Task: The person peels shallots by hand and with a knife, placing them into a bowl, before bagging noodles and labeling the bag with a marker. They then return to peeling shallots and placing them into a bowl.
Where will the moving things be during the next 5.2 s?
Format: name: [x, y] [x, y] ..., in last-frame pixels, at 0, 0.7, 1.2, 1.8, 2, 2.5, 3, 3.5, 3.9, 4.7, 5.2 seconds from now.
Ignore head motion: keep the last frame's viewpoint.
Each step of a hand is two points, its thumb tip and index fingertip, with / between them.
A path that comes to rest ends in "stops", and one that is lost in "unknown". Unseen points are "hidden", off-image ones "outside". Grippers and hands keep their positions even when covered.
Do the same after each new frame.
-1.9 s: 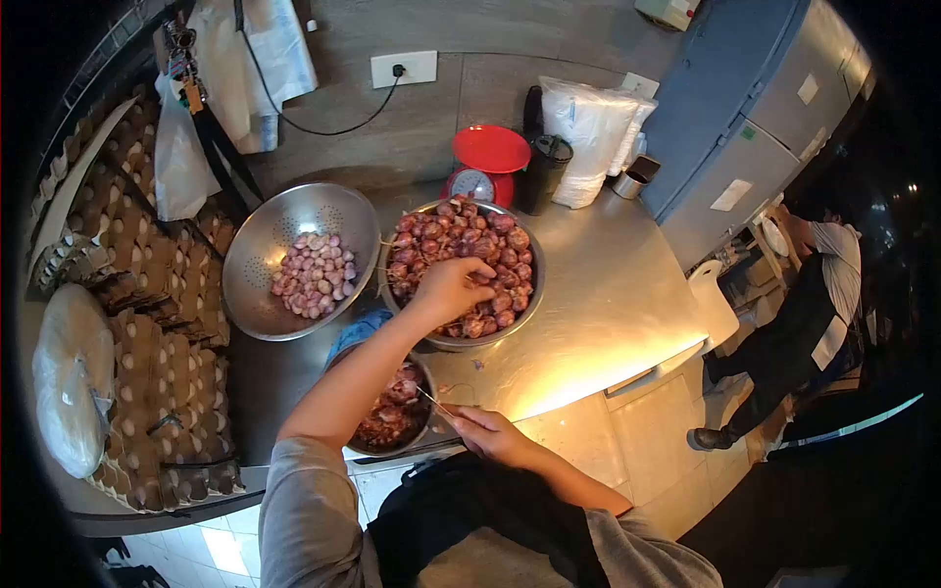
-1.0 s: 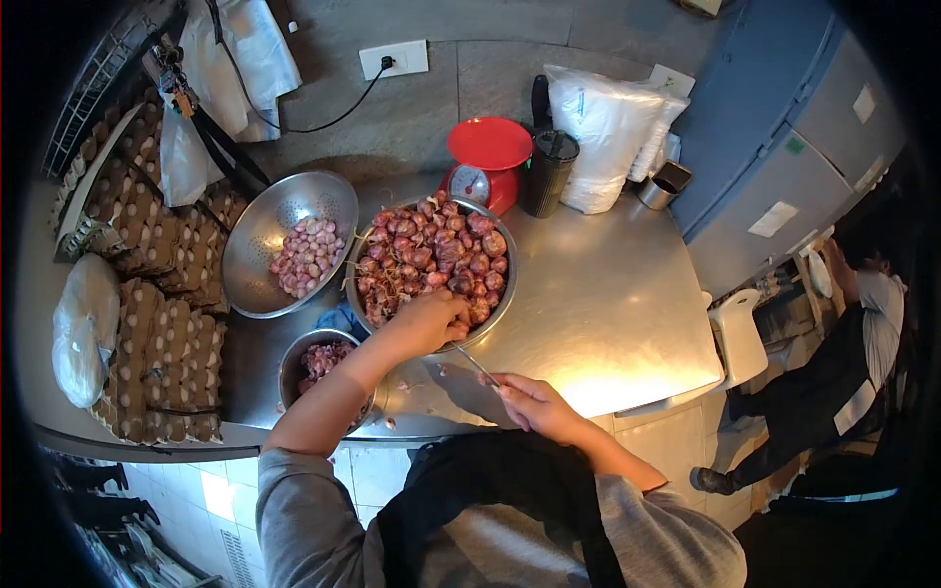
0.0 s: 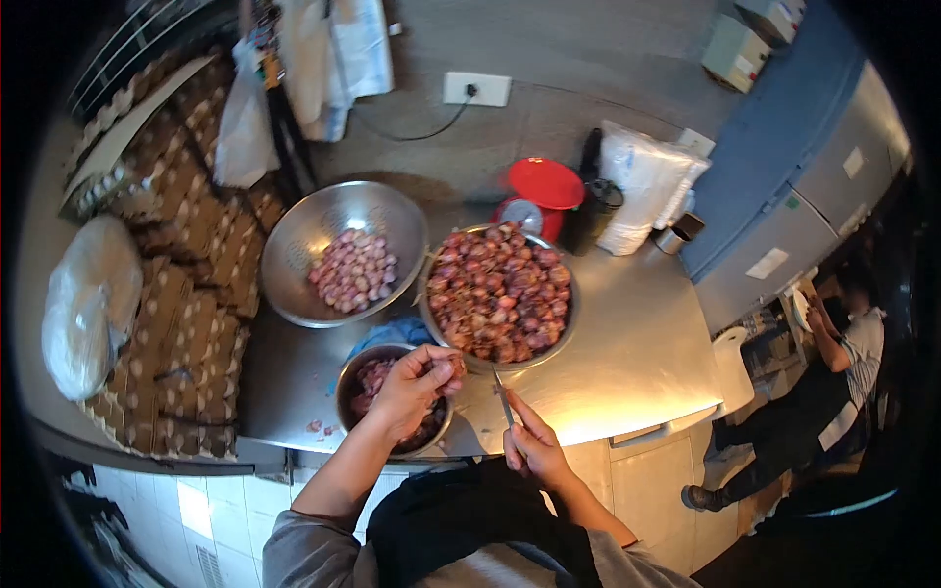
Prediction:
kitchen knife with wooden handle: [504, 400] [403, 422] [402, 407] [413, 402] [416, 398] [401, 414] [395, 407] [399, 398] [413, 390] [409, 410] [407, 399]
shallot: [448, 382] [374, 410] [385, 410] [364, 399] [354, 396] [363, 403] [384, 418] [388, 410] [388, 409] [394, 403] [387, 404]
left hand: [447, 366]/[453, 359] [370, 408]/[374, 395] [385, 419]/[387, 405] [366, 399]/[367, 383] [358, 392]/[365, 373] [366, 405]/[368, 390] [391, 426]/[387, 405] [395, 422]/[387, 392] [383, 418]/[382, 389] [397, 418]/[390, 397] [393, 414]/[384, 391]
right hand: [513, 429]/[506, 394] [412, 450]/[411, 416] [403, 423]/[400, 400] [418, 420]/[413, 393] [418, 418]/[426, 382] [405, 441]/[404, 408] [403, 428]/[404, 412] [406, 419]/[408, 410] [421, 405]/[420, 386] [412, 427]/[410, 397] [415, 427]/[412, 397]

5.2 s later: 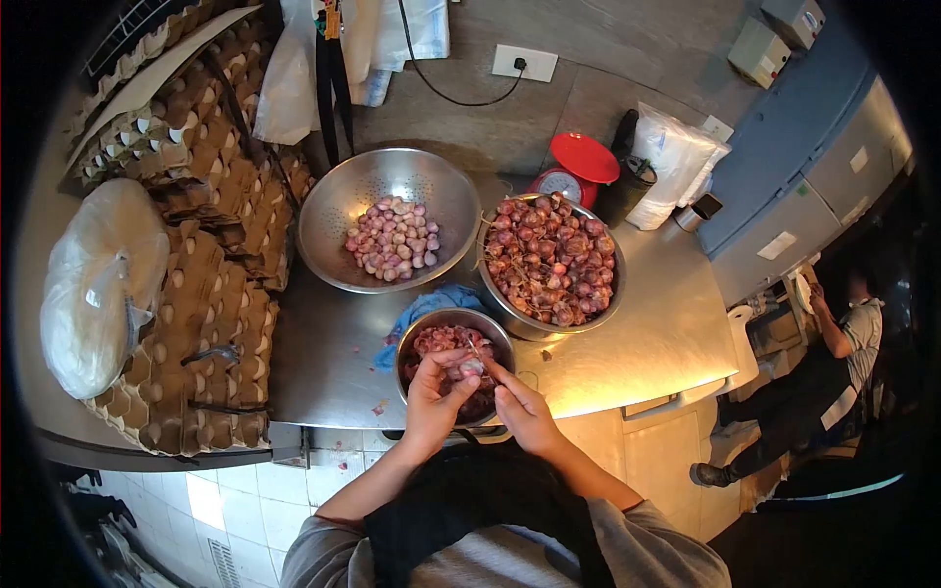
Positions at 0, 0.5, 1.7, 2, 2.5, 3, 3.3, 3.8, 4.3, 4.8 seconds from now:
left hand: [477, 379]/[465, 355] [473, 376]/[464, 352] [479, 377]/[477, 344] [477, 375]/[478, 345] [474, 373]/[471, 351] [474, 380]/[463, 353] [470, 367]/[436, 333] [471, 370]/[439, 335] [481, 373]/[449, 336] [485, 377]/[458, 340]

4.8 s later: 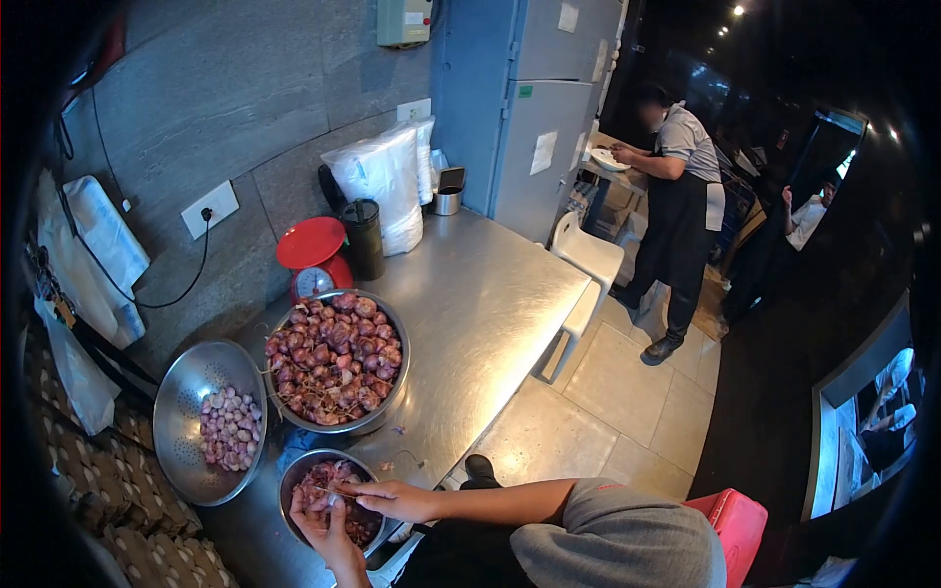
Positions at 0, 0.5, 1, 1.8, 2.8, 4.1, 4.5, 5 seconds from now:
kitchen knife with wooden handle: [338, 490] [335, 494] [343, 490] [328, 512] [331, 497] [329, 497] [337, 493] [330, 498]
shallot: [329, 500] [328, 503] [325, 505] [320, 523] [325, 512] [325, 509] [329, 508] [321, 508]
left hand: [339, 502]/[302, 489] [345, 506]/[303, 489] [332, 508]/[296, 491] [330, 524]/[295, 507] [324, 520]/[312, 501] [336, 516]/[310, 500] [340, 518]/[313, 501] [324, 518]/[306, 503]

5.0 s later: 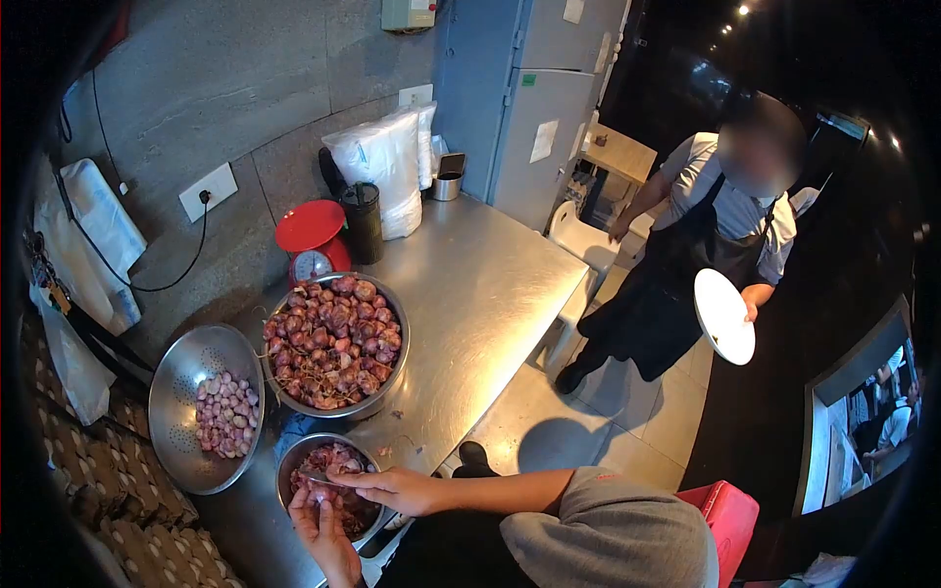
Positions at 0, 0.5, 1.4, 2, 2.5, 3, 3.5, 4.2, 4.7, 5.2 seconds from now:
kitchen knife with wooden handle: [329, 484] [334, 467] [322, 461] [351, 465] [373, 440] [393, 421] [324, 487] [321, 498] [321, 491] [317, 481]
shallot: [321, 494] [315, 485] [228, 460] hidden hidden hidden hidden hidden hidden hidden
shallot: hidden hidden hidden hidden hidden [362, 324] [301, 498] [323, 516] [326, 501] [326, 506]
left hand: [323, 504]/[305, 489] [317, 494]/[294, 478] [238, 465]/[221, 457] [292, 359]/[293, 349] [348, 359]/[339, 350] [370, 337]/[364, 320] [302, 493]/[294, 474] [330, 515]/[313, 506] [328, 505]/[313, 489] [325, 514]/[302, 500]
right hand: [361, 498]/[332, 476] [350, 477]/[332, 462] [345, 478]/[326, 454] [364, 474]/[347, 461] [393, 457]/[373, 447] [412, 439]/[392, 429] [352, 498]/[324, 469] [345, 511]/[329, 495] [342, 499]/[332, 491] [339, 487]/[334, 488]

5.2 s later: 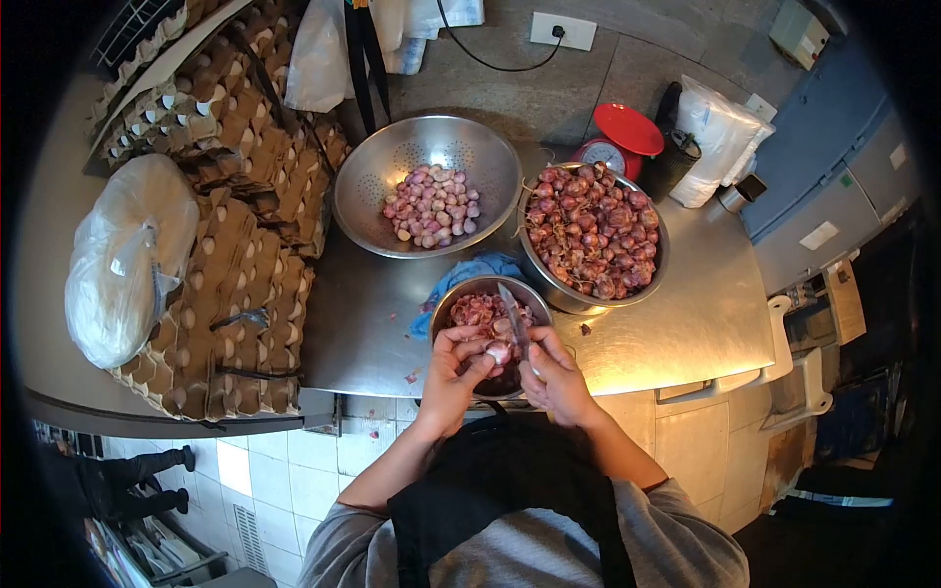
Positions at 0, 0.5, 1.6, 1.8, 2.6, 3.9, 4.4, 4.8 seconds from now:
kitchen knife with wooden handle: [516, 326] [505, 344] [510, 336] [525, 322] [510, 344] [525, 323] [534, 325] [530, 330]
right hand: [533, 348]/[524, 345] [520, 379]/[510, 344] [525, 358]/[520, 347] [535, 344]/[530, 325] [527, 366]/[514, 335] [539, 353]/[523, 331] [544, 346]/[531, 324] [546, 351]/[531, 327]

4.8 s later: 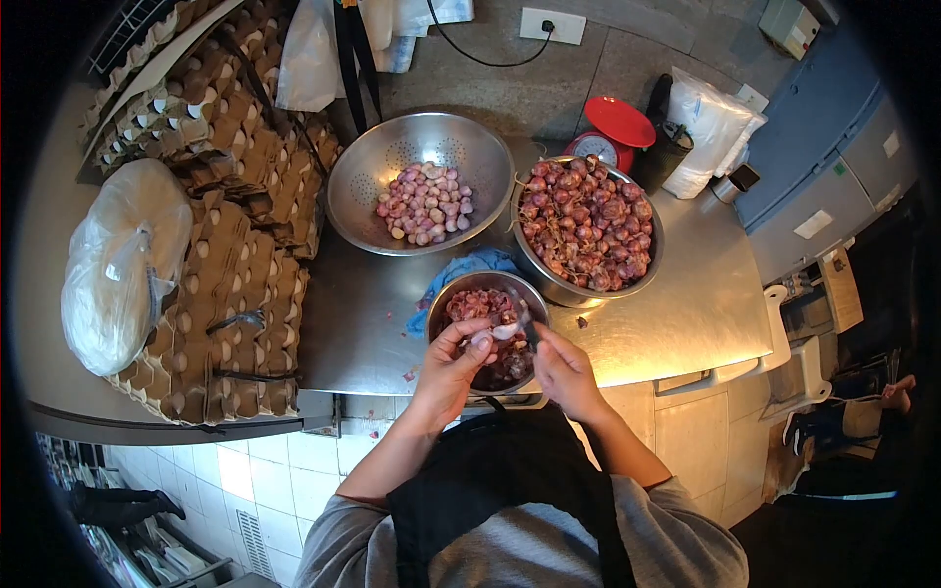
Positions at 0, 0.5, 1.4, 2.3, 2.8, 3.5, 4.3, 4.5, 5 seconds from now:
kitchen knife with wooden handle: [526, 323] [547, 307] [518, 333] [525, 334] [594, 332] [568, 315] [511, 306] [521, 315] [547, 340]
shallot: [482, 344] [483, 344] [501, 347] [443, 177] hidden hidden hidden hidden hidden
small shallot: hidden hidden hidden hidden [600, 225] [540, 271] hidden hidden hidden
left hand: [484, 341]/[486, 321] [469, 341]/[480, 321] [497, 353]/[494, 329] [460, 176]/[449, 155] [599, 231]/[602, 222] [546, 276]/[544, 263] [476, 340]/[473, 302] [466, 336]/[461, 307] [474, 312]/[460, 294]
right hand: [543, 344]/[527, 321] [557, 328]/[548, 303] [532, 362]/[518, 341] [536, 364]/[526, 329] [606, 352]/[585, 333] [582, 345]/[565, 315] [526, 343]/[533, 290] [529, 337]/[520, 287] [745, 194]/[745, 183]

